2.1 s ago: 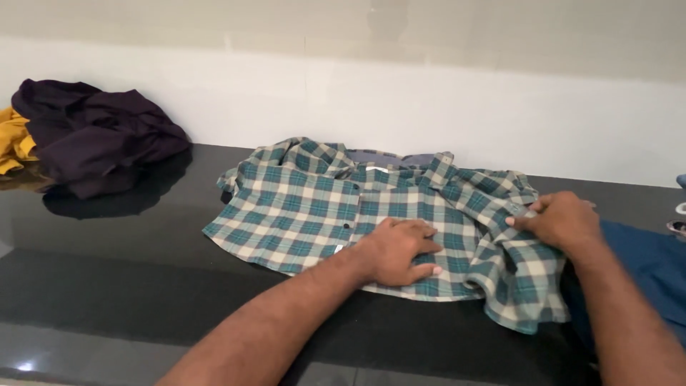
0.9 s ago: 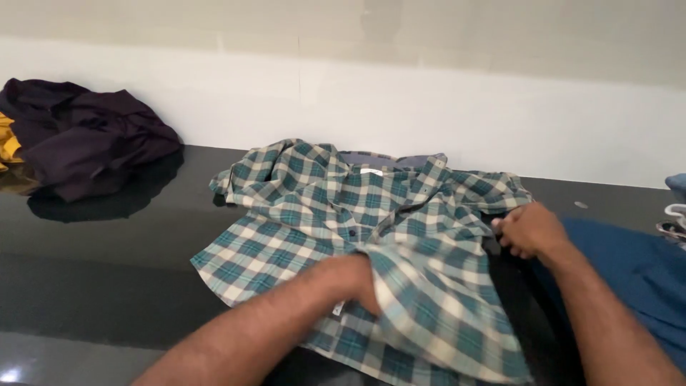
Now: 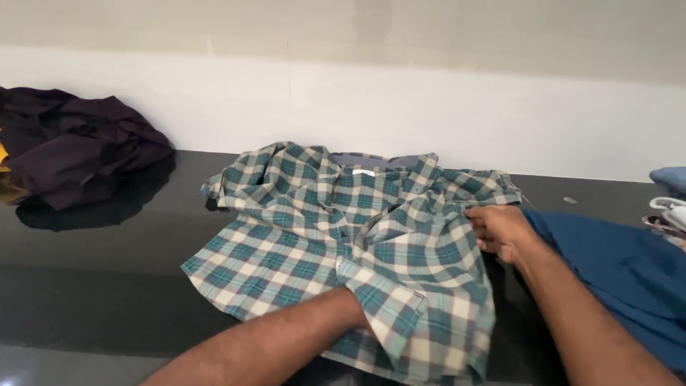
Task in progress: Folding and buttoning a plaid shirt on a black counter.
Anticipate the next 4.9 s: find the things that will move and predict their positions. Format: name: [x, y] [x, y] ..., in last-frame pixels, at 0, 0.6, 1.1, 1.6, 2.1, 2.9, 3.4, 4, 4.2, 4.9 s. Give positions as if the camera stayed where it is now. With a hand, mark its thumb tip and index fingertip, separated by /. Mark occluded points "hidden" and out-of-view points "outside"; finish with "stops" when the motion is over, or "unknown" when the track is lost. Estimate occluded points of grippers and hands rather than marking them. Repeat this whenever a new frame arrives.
green and cream plaid shirt: [356, 250] [359, 254] [357, 254] [360, 255] [359, 251] [355, 248] [357, 255] [354, 271] stops
right hand: [468, 212]/[468, 220] [475, 214]/[476, 211] [476, 210]/[477, 213] [468, 220]/[476, 208] [473, 220]/[480, 210] [458, 255]/[492, 240] [506, 303]/[525, 281] [389, 326]/[402, 324] [398, 271]/[405, 268] [376, 302]/[379, 318]

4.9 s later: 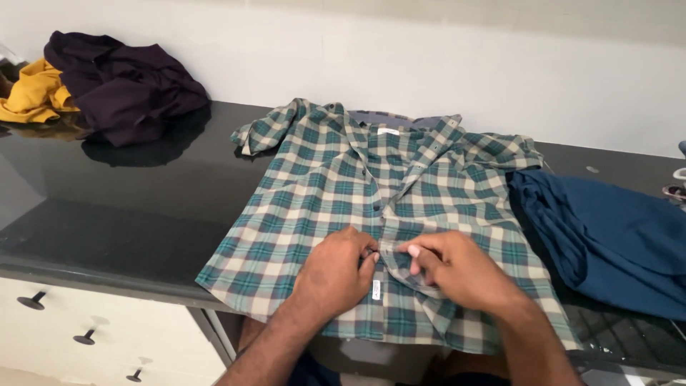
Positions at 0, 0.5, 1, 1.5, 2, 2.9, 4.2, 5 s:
left hand: [374, 258]/[372, 253] [377, 255]/[372, 251] [391, 253]/[376, 253] [384, 249]/[372, 256] [383, 248]/[373, 252] [384, 251]/[375, 254] [304, 174]/[291, 158] [286, 168]/[287, 157]
right hand: [407, 253]/[407, 268] [392, 303]/[386, 281] [420, 202]/[408, 191] [417, 183]/[403, 173] [412, 156]/[409, 153] [384, 170]/[391, 167] [336, 199]/[333, 180] [284, 240]/[279, 203]

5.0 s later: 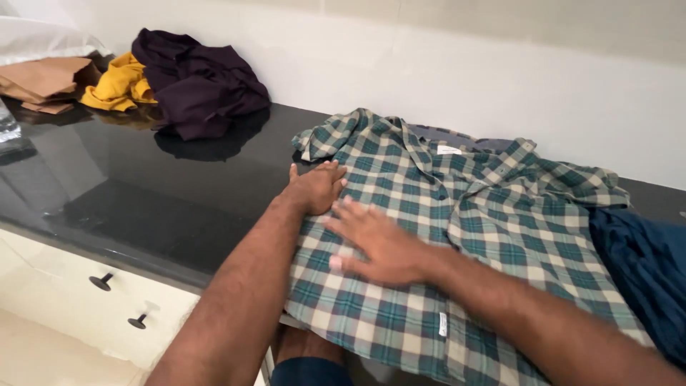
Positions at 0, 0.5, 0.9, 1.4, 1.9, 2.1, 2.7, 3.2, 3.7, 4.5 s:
left hand: [342, 180]/[343, 168] [340, 181]/[341, 167] [343, 181]/[338, 166] [345, 181]/[341, 163] [488, 206]/[461, 193] [478, 210]/[462, 202] [457, 206]/[456, 197] [519, 256]/[505, 219] [504, 245]/[498, 220] [499, 241]/[497, 218]
right hand: [339, 257]/[335, 216] [347, 323]/[304, 275] [356, 291]/[336, 240] [450, 212]/[439, 200] [590, 227]/[603, 242] [579, 235]/[607, 249] [594, 232]/[619, 230] [541, 255]/[545, 225] [532, 291]/[517, 251] [504, 363]/[458, 298]

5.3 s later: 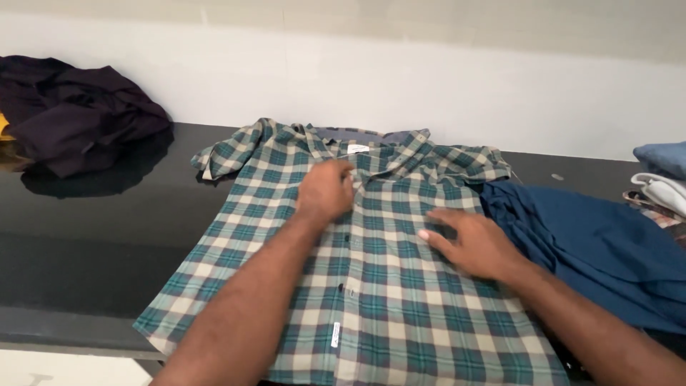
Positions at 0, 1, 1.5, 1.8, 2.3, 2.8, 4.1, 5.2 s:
left hand: [354, 185]/[355, 174] [333, 299]/[339, 288] [336, 294]/[339, 294] [346, 282]/[341, 284] [347, 273]/[343, 274] [353, 264]/[354, 259] [345, 265]/[350, 259] [347, 264]/[342, 263]
right hand: [422, 237]/[428, 218] [344, 303]/[375, 303] [347, 300]/[372, 302] [356, 275]/[370, 287] [356, 270]/[367, 278] [371, 264]/[368, 278] [373, 260]/[375, 260] [368, 269]/[360, 268]

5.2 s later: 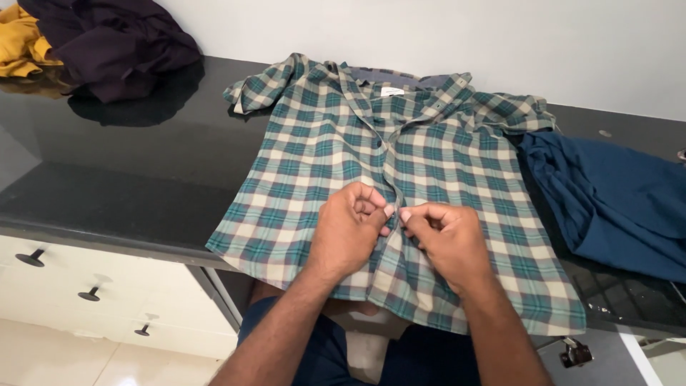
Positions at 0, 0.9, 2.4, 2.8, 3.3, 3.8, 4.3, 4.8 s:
left hand: [388, 208]/[384, 207] [389, 212]/[374, 213] [382, 178]/[382, 176] [383, 190]/[385, 181] [386, 183]/[388, 177] [386, 183]/[387, 178] [386, 182]/[386, 178] [386, 174]/[388, 171]
right hand: [407, 215]/[398, 214] [400, 224]/[399, 218] [394, 182]/[406, 193] [402, 181]/[404, 189] [402, 178]/[403, 185] [404, 174]/[402, 182] [403, 177]/[399, 181] [396, 183]/[398, 184]

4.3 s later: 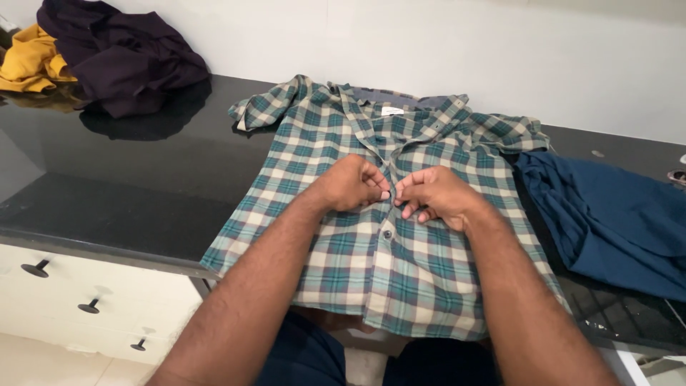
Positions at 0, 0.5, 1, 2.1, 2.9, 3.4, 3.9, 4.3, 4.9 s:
left hand: [384, 196]/[385, 192] [384, 188]/[386, 185] [385, 192]/[385, 172] [374, 183]/[377, 174] [392, 163]/[388, 163] stops
right hand: [400, 191]/[397, 195] [393, 197]/[396, 197] [392, 201]/[395, 192] [403, 175]/[411, 187] [394, 160]/[406, 151] [391, 164]/[399, 160] [401, 165]/[404, 156] stops

